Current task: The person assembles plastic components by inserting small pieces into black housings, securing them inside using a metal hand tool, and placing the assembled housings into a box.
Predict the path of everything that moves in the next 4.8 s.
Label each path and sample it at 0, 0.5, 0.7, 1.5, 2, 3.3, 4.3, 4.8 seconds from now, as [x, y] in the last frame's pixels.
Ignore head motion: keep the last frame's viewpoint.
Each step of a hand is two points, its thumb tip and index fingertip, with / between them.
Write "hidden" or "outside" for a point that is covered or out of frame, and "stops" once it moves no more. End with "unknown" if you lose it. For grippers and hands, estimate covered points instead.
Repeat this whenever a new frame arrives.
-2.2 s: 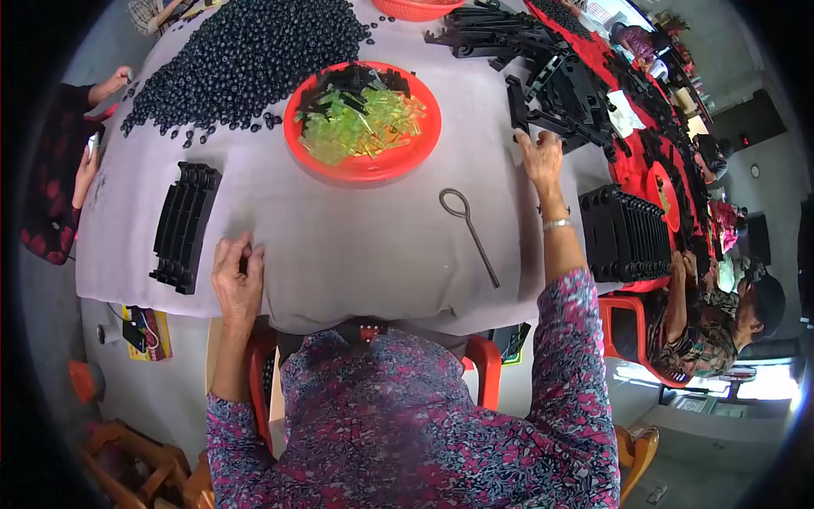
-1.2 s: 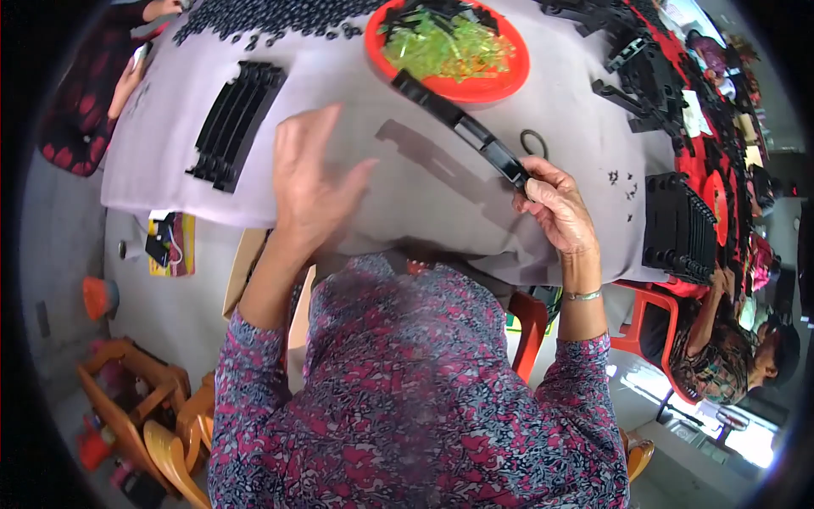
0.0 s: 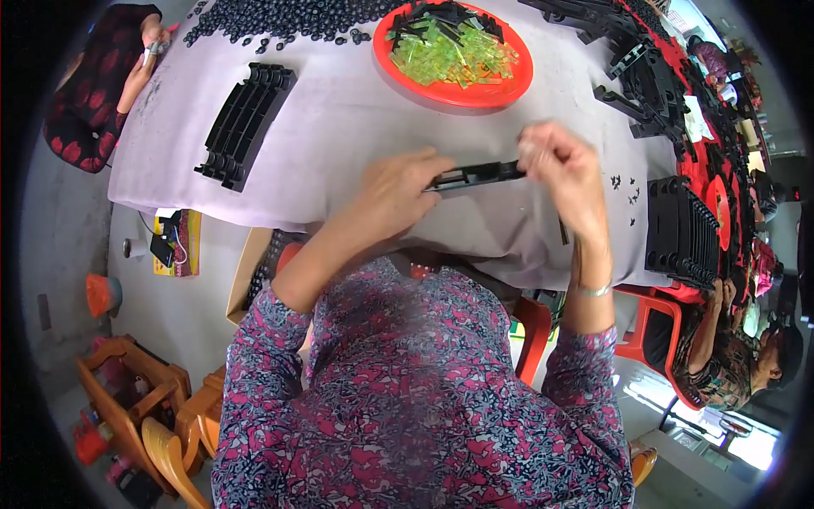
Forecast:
long black plastic housing: [448, 179] [447, 187] [450, 188] [448, 192] [448, 192] [444, 191] [459, 195] [460, 195]
metal rod tool with loop handle: [560, 210] [560, 210] [560, 210] [560, 210] [560, 210] [560, 210] [558, 179] [585, 167]
small green level vial: hidden hidden [489, 78] [458, 189] hidden hidden [459, 193] [460, 193]
left hand: [430, 196]/[444, 160] [424, 202]/[435, 172] [429, 200]/[437, 173] [421, 204]/[434, 169] [420, 207]/[442, 148] [429, 209]/[449, 153] [446, 202]/[457, 167] [444, 203]/[458, 179]
right hand: [521, 148]/[516, 148] [487, 81]/[484, 77] [496, 74]/[495, 68] [465, 188]/[453, 179] [465, 194]/[464, 189] [474, 193]/[447, 181] [546, 169]/[556, 161] [587, 156]/[574, 158]

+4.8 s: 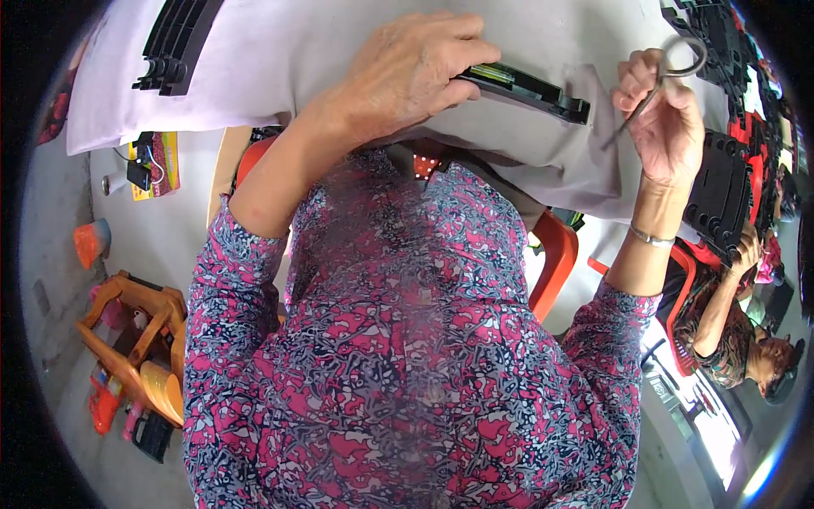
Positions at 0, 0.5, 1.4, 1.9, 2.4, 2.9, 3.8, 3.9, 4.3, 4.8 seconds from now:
metal rod tool with loop handle: [656, 87] [618, 55] [617, 72] [609, 61] [557, 38] [630, 47] [620, 67] stops
left hand: [466, 86]/[488, 57] [470, 83]/[488, 58] [483, 91]/[500, 60] [479, 89]/[490, 61] [489, 89]/[498, 53] [482, 95]/[489, 65] outside outside/[367, 5] outside/[367, 20] outside/[369, 17]
right hand: [668, 77]/[650, 72] [683, 8]/[645, 43] [665, 26]/[630, 75] [677, 28]/[641, 71] outside/[564, 46] [681, 16]/[660, 58] [593, 18]/[597, 16] outside outside outside

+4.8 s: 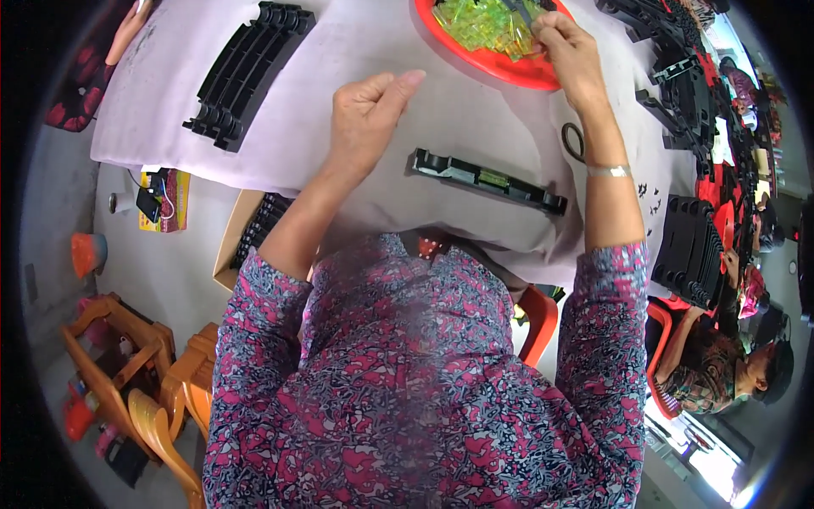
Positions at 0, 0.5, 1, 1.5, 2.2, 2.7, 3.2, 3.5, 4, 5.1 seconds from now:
long black plastic housing: [490, 181] [490, 181] [491, 179] [480, 182] [473, 181] [472, 184] [474, 189] stops
small black plastic strip: [523, 13] [490, 141] [507, 165] [501, 180] [489, 178] [491, 181] [499, 184] [494, 183] [497, 185] hidden
left hand: [412, 77]/[400, 117] [476, 147]/[478, 138] [479, 178]/[486, 156] [468, 194]/[479, 161] [468, 195]/[476, 162] [469, 196]/[473, 167] [464, 200]/[478, 177] [460, 202]/[477, 188] [453, 203]/[480, 189] [454, 204]/[472, 191]
right hand: [537, 30]/[532, 32] [502, 146]/[501, 148] [527, 159]/[526, 157] [519, 178]/[520, 176] [511, 179]/[517, 176] [513, 182]/[522, 177] [518, 181]/[529, 177] [515, 180]/[526, 178] [526, 190]/[529, 178] [490, 214]/[487, 192]

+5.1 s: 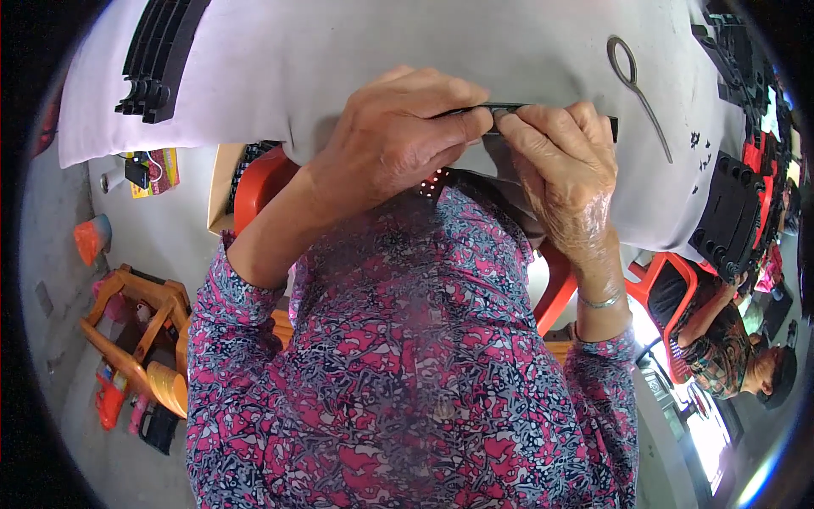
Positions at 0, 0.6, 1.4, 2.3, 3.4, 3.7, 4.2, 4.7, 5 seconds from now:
metal rod tool with loop handle: [642, 98] [642, 98] [642, 98] [633, 92] [720, 120] [675, 134] [658, 119] [650, 102] [631, 110]
left hand: [462, 135]/[488, 119] [455, 149]/[483, 128] [460, 139]/[486, 126] [492, 130]/[509, 116] [492, 134]/[518, 112] [490, 133]/[517, 110] [487, 136]/[523, 113] [502, 146]/[523, 124] [499, 143]/[522, 120]
right hand: [512, 150]/[508, 121] [508, 159]/[503, 138] [515, 156]/[510, 136] [627, 85]/[644, 75] unknown

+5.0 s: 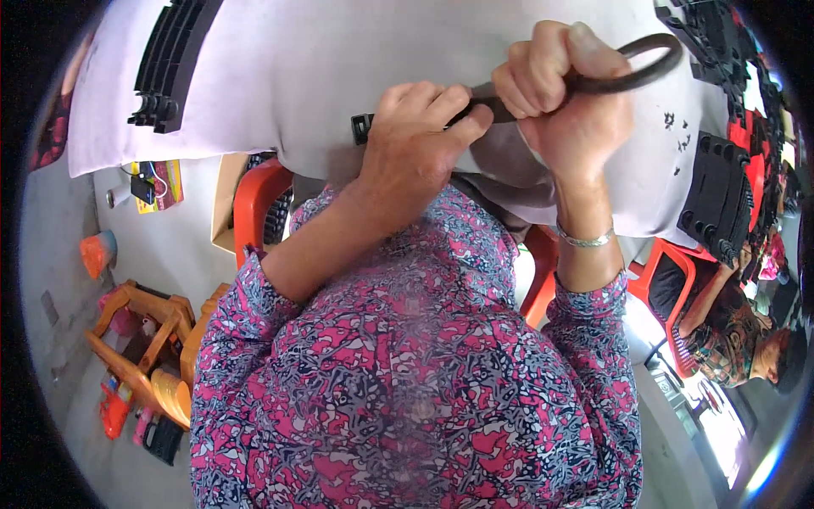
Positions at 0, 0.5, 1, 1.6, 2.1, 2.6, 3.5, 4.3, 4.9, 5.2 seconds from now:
long black plastic housing: [466, 109] [459, 108] [457, 110] [455, 111] [456, 111] [455, 115] [468, 102] [443, 104] [439, 109] [432, 103]
metal rod tool with loop handle: [566, 84] [600, 95] [605, 96] [606, 99] [605, 96] [606, 102] [630, 147] [643, 154] [593, 106] [577, 105]
left hand: [464, 139]/[483, 116] [458, 132]/[481, 110] [455, 131]/[486, 109] [456, 131]/[487, 111] [456, 134]/[485, 114] [455, 138]/[482, 117] [466, 113]/[489, 80] [442, 121]/[443, 58] [419, 117]/[444, 86] [438, 127]/[454, 108]
right hand: [593, 33]/[567, 96] [644, 55]/[604, 98] [649, 62]/[613, 106] [651, 67]/[614, 107] [647, 63]/[613, 105] [654, 72]/[609, 111] [720, 153]/[682, 166] [712, 151]/[676, 172] [652, 75]/[627, 108] [638, 74]/[611, 107]

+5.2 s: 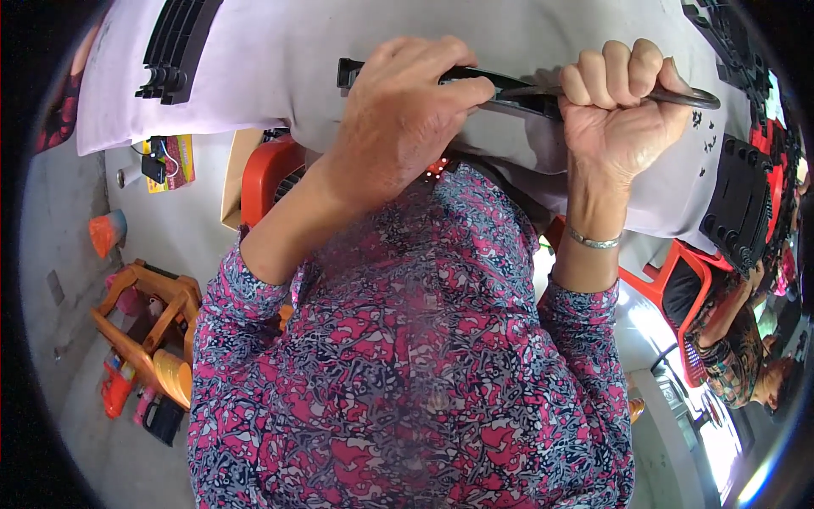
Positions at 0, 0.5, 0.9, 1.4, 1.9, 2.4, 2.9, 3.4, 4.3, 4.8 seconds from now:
long black plastic housing: [460, 80] [458, 80] [456, 84] [456, 90] [456, 96] [463, 89] [462, 85] [465, 87] [467, 85] [448, 103]
metal rod tool with loop handle: [613, 92] [610, 94] [613, 92] [614, 92] [618, 97] [681, 75] [619, 75] [613, 64] stops
left hand: [466, 105]/[483, 86] [457, 108]/[482, 95] [462, 108]/[484, 92] [458, 111]/[484, 97] [459, 116]/[484, 101] [468, 107]/[494, 85] [419, 98]/[422, 53] [424, 101]/[420, 65] [432, 102]/[431, 64] [430, 111]/[436, 83]
right hand: [674, 67]/[646, 98] [667, 68]/[640, 100] [666, 63]/[638, 98] [665, 65]/[636, 104] [667, 68]/[637, 106] [737, 55]/[694, 85] [597, 47]/[605, 54] [495, 132]/[511, 102] [513, 127]/[526, 86] [459, 112]/[472, 106]

